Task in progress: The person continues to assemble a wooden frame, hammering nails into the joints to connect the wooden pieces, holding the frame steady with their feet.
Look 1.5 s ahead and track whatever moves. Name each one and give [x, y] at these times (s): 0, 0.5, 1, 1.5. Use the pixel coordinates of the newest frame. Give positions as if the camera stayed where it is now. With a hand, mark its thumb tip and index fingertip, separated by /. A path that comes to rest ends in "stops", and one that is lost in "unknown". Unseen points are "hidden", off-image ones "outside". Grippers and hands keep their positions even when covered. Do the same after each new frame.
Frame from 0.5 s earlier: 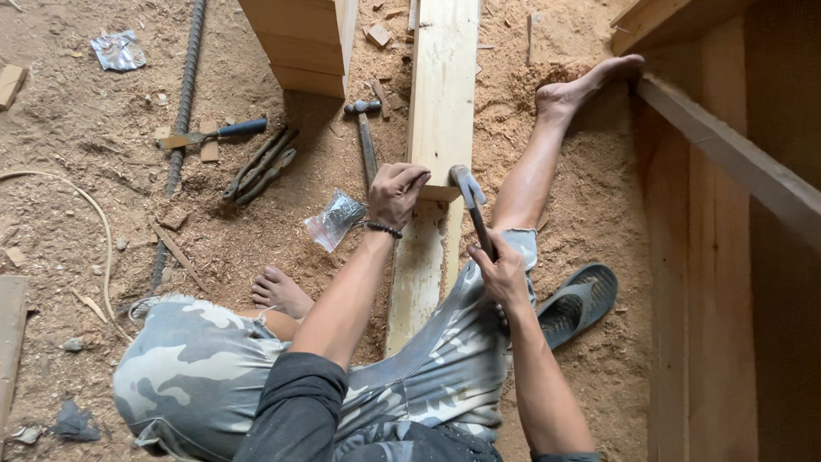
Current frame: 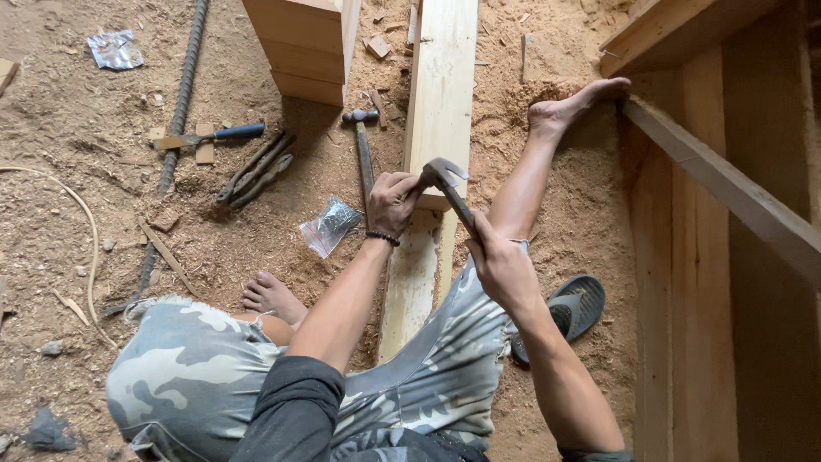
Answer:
left hand: [423, 189]/[423, 190] [426, 188]/[426, 187] [435, 148]/[432, 140] [429, 151]/[425, 143]

